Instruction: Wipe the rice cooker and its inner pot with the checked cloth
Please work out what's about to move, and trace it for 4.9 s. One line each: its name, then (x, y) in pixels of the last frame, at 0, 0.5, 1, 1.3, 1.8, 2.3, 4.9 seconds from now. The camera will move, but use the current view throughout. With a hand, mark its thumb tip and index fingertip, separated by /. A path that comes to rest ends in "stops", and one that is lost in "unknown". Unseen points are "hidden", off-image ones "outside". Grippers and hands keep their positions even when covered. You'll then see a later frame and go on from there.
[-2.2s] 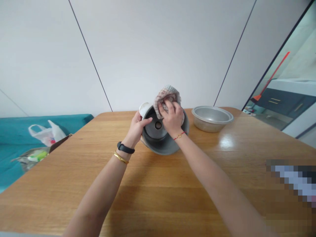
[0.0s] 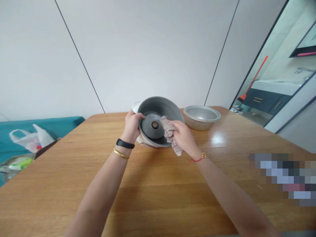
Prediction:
white rice cooker: (159, 122) (160, 124) (162, 125) (163, 125) (164, 124) (164, 127) (167, 150)
checked cloth: (171, 134) (182, 131) (170, 132) (161, 143) (173, 146) (184, 135) hidden
right hand: (174, 132)/(166, 125) (181, 134)/(184, 119) (164, 146)/(158, 136) (161, 153)/(151, 145) (177, 152)/(172, 137) (179, 139)/(184, 126) unknown

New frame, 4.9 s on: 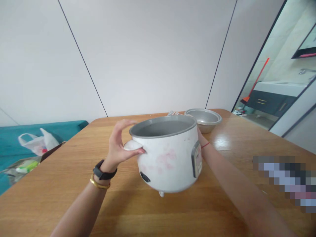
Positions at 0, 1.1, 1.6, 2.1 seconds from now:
white rice cooker: (167, 154) (155, 135) stops
metal inner pot: (204, 120) (204, 120) (183, 114) (156, 105)
left hand: (146, 153)/(135, 128) (122, 142)/(114, 135) (127, 146)/(120, 135) (132, 108)/(139, 106)

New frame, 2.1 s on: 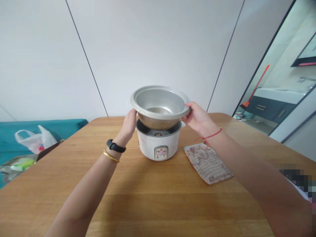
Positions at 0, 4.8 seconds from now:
metal inner pot: (160, 107) (204, 106)
right hand: (184, 104)/(185, 103) (195, 150)/(195, 145)

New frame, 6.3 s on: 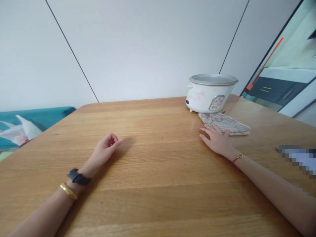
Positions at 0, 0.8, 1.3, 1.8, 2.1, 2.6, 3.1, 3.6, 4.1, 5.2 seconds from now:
left hand: (124, 139)/(117, 143) (122, 141)/(120, 147) (119, 138)/(121, 146) (114, 136)/(121, 142) (113, 135)/(121, 141) (116, 140)/(120, 139) (116, 145)/(120, 139) (121, 141)/(121, 140) stops
right hand: (202, 134)/(200, 130) (202, 134)/(200, 130) (204, 131)/(200, 132) (204, 132)/(199, 130) (205, 133)/(199, 131) (204, 133)/(199, 132) (204, 133)/(198, 132) (203, 133)/(198, 132) (202, 133)/(198, 133) (198, 136)/(195, 136)

